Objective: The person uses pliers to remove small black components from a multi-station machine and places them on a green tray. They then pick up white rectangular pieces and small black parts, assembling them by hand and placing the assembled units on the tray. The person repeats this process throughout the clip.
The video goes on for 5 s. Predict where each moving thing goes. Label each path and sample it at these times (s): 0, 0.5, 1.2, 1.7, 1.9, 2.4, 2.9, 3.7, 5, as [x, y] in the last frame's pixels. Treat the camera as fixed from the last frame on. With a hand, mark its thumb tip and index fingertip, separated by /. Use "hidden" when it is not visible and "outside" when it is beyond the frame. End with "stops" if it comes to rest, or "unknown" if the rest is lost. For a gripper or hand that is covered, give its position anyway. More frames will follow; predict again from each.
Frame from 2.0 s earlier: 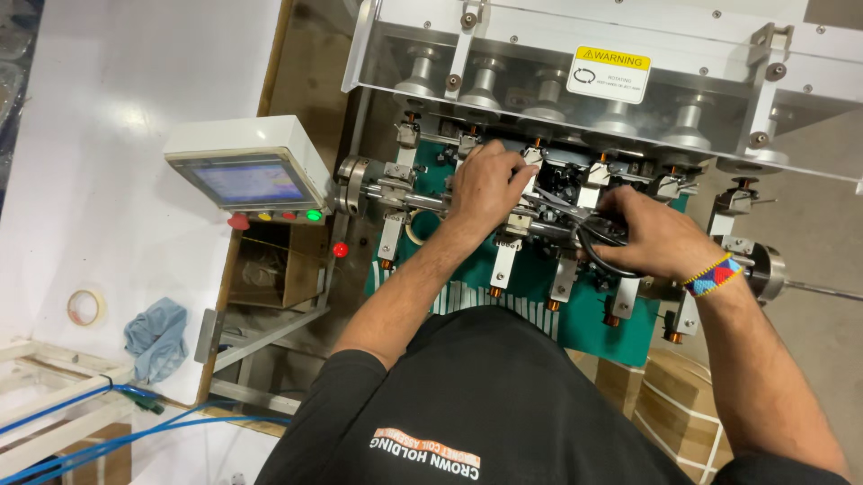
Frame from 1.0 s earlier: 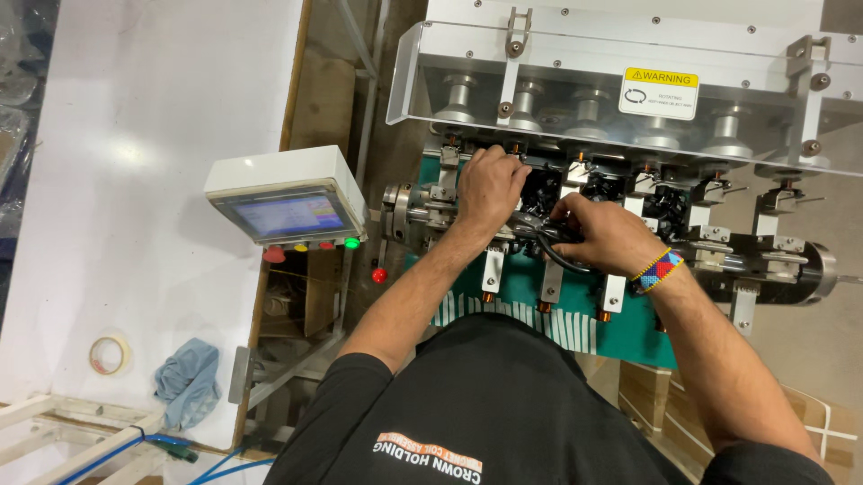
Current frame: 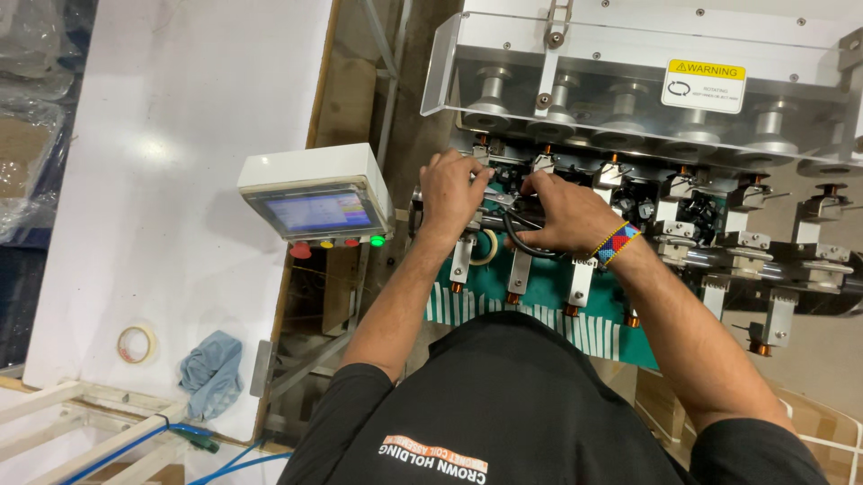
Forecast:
black-handled scissors: [512, 216] [561, 327] hidden hidden hidden hidden hidden hidden hidden
copper coil on black bobbin: [762, 349] [762, 349] [762, 349] [762, 349] [762, 349] [762, 349] [688, 344] [585, 359] [583, 343]
left hand: [492, 172]/[479, 175] [465, 165]/[456, 171] [569, 258]/[563, 248] [752, 320]/[744, 285] [785, 307]/[778, 298] [671, 349]/[677, 347] [637, 367]/[641, 356] [570, 362]/[581, 337] [578, 354]/[568, 325]
right hand: [514, 238]/[529, 190] [561, 336]/[559, 320] [678, 254]/[698, 232] [636, 366]/[627, 346] [690, 361]/[689, 348] [737, 336]/[713, 319] [681, 327]/[660, 342] [598, 367]/[598, 367] [605, 327]/[605, 324]

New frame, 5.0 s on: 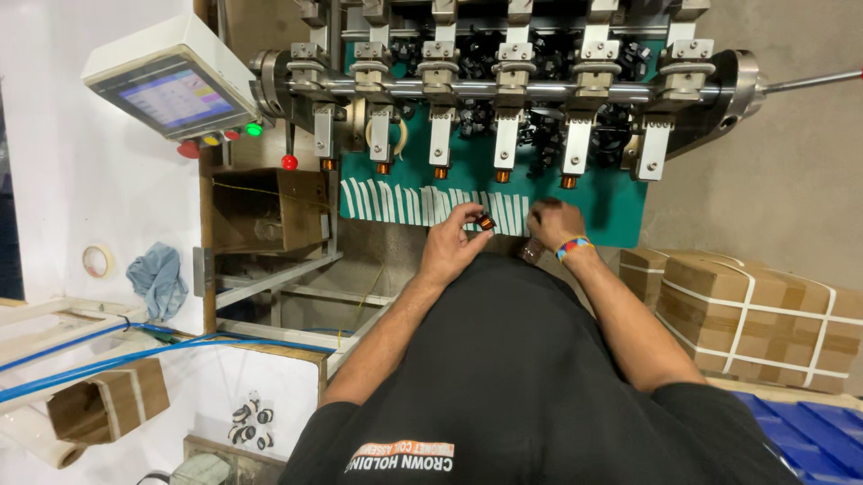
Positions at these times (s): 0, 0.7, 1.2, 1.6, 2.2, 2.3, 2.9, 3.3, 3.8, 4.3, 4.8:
copper coil on black bobbin: [484, 222] [478, 209] [473, 206] [489, 231] [515, 226] [518, 233] [568, 225] [595, 221] stops
copper coil on black bobbin: [569, 181] [569, 181] [569, 181] [569, 181] [569, 181] [569, 181] [569, 181] [575, 190] [524, 246] [520, 225] [537, 232]
white tape strip: hidden [488, 222] [476, 220] [487, 231] [516, 226] [520, 233] hidden hidden hidden hidden hidden
left hand: [486, 236]/[477, 209] [480, 224]/[479, 196] [465, 218]/[467, 196] [476, 236]/[490, 220] [500, 232]/[515, 194] [510, 242]/[526, 203] [609, 195]/[619, 186] [530, 221]/[537, 219] [498, 238]/[511, 224] [499, 214]/[513, 197] [507, 223]/[521, 202]
right hand: [523, 211]/[526, 209] [494, 241]/[492, 249] [486, 227]/[488, 222] [498, 228]/[498, 223] [515, 238]/[518, 214] [515, 245]/[519, 226] [579, 212]/[588, 204] [557, 180]/[536, 183] [515, 216]/[504, 242] [524, 221]/[498, 239] [552, 233]/[540, 235]

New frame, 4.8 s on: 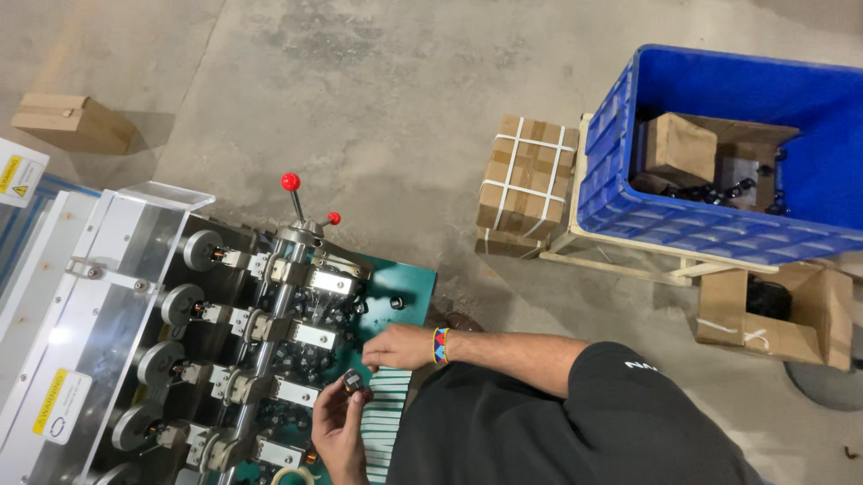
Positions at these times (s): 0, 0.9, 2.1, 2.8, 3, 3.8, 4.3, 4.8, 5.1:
copper coil on black bobbin: [352, 381] [343, 364] [363, 447] [379, 392] [384, 390] [359, 387] [362, 394] [376, 395] [414, 318]
white tape strip: hidden hidden hidden hidden [386, 387] [375, 382] [368, 390] [379, 393] hidden
left hand: [357, 396]/[343, 380] [338, 377]/[340, 370] [383, 442]/[363, 441] [395, 402]/[362, 377] [396, 405]/[371, 378] [363, 403]/[362, 384] [384, 398]/[339, 389] [385, 393]/[360, 392] [380, 408]/[361, 403]
right hand: [366, 362]/[371, 369] [398, 382]/[397, 368] [379, 361]/[381, 358] [390, 392]/[382, 381] [386, 392]/[382, 378] [365, 374]/[362, 370] [373, 383]/[362, 378] [382, 397]/[367, 395] [414, 325]/[407, 316]

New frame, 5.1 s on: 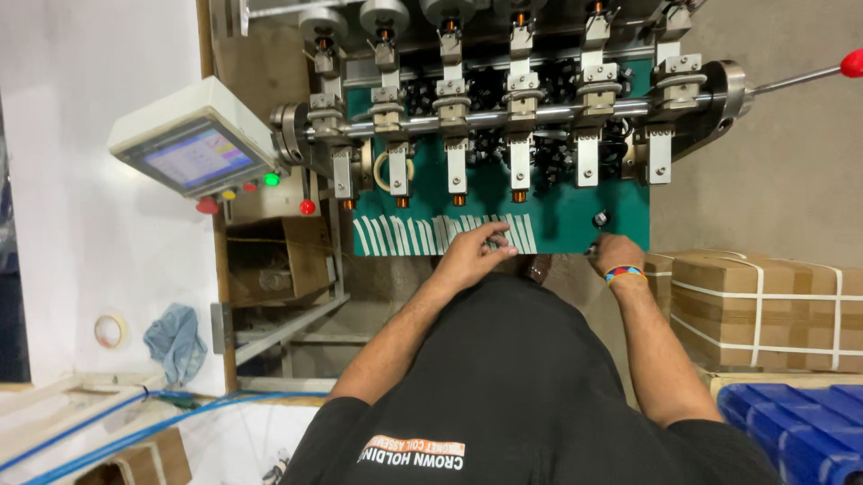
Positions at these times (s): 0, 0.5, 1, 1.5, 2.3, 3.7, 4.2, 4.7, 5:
copper coil on black bobbin: [593, 249] [611, 227] stops
copper coil on black bobbin: [519, 197] [519, 195] [519, 193] [520, 195] [540, 241] [480, 221] [476, 261] [511, 236] [532, 241]
white tape strip: hidden hidden hidden hidden hidden hidden [534, 234] [512, 260] [538, 259]
left hand: [508, 252]/[501, 226] [551, 175]/[560, 172] [518, 228]/[520, 226] [510, 247]/[509, 234] [512, 246]/[525, 227] [473, 232]/[467, 216] [479, 273]/[469, 255] [507, 250]/[510, 216] [532, 251]/[537, 227]
right hand: [585, 250]/[590, 239] [559, 237]/[571, 216] [508, 194]/[505, 194] [504, 187]/[498, 192] [536, 222]/[528, 256] [549, 242]/[562, 221] [527, 215]/[528, 205] [515, 246]/[514, 231] [539, 250]/[541, 236]

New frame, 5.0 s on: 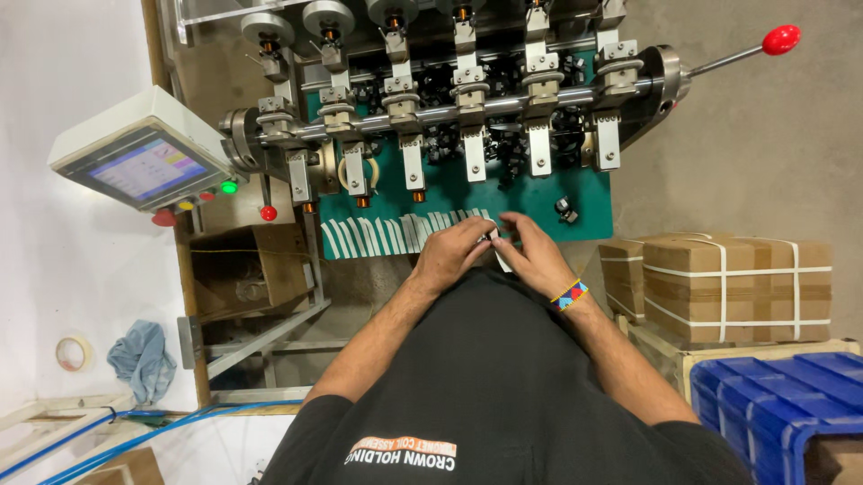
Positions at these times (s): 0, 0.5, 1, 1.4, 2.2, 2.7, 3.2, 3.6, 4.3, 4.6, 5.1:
copper coil on black bobbin: [489, 234] [484, 229] [469, 232] [481, 246] [551, 212] stops
copper coil on black bobbin: [418, 195] [418, 195] [418, 195] [418, 195] [418, 195] [421, 210] [452, 227] [481, 240] [434, 214] [433, 242] [440, 233]
white tape strip: [500, 252] [489, 239] [460, 232] [478, 246] hidden hidden hidden hidden hidden hidden hidden
left hand: [490, 244]/[493, 220] [467, 235]/[476, 225] [450, 243]/[448, 205] [468, 255]/[473, 221] [441, 210]/[445, 207] [411, 239]/[415, 231] [450, 239]/[453, 216] [474, 250]/[480, 226] [438, 225]/[429, 212] [439, 254]/[426, 232] [445, 246]/[440, 211]
right hand: [499, 243]/[501, 229] [494, 231]/[495, 224] [469, 239]/[465, 219] [473, 256]/[474, 239] [473, 227]/[472, 213] [427, 200]/[423, 220] [473, 214]/[468, 254] [496, 217]/[494, 220] [469, 241]/[471, 233] [474, 211]/[473, 199] [451, 238]/[452, 228]

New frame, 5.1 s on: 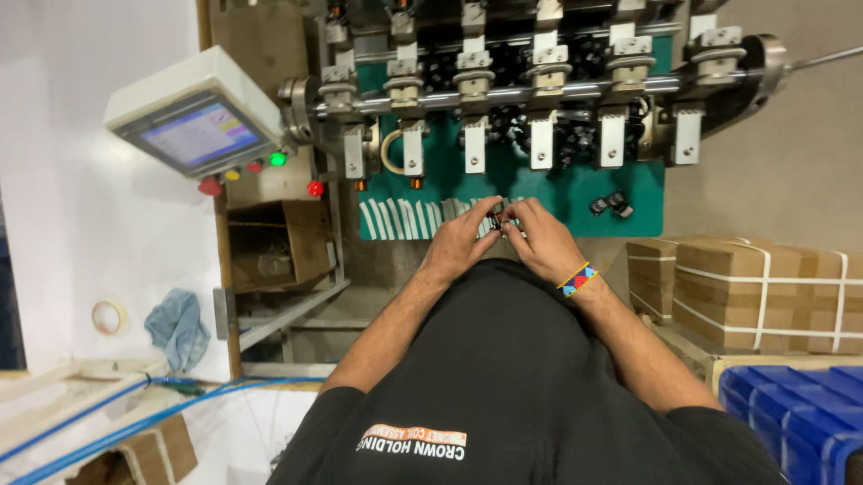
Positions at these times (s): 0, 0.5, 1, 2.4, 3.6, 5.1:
copper coil on black bobbin: [499, 220] [513, 197] [520, 191] [491, 188] [517, 213] [530, 227]
white tape strip: [527, 214] [521, 214] [523, 199] [500, 206] [526, 221] [529, 227]
left hand: [498, 234]/[497, 197] [515, 212]/[513, 188] [518, 207]/[517, 180] [491, 204]/[490, 178] [503, 221]/[520, 208] [522, 240]/[516, 190]
right hand: [506, 226]/[508, 215] [540, 241]/[531, 251] [551, 206]/[539, 228] [510, 225]/[510, 232] [534, 211]/[537, 204] [536, 240]/[534, 217]

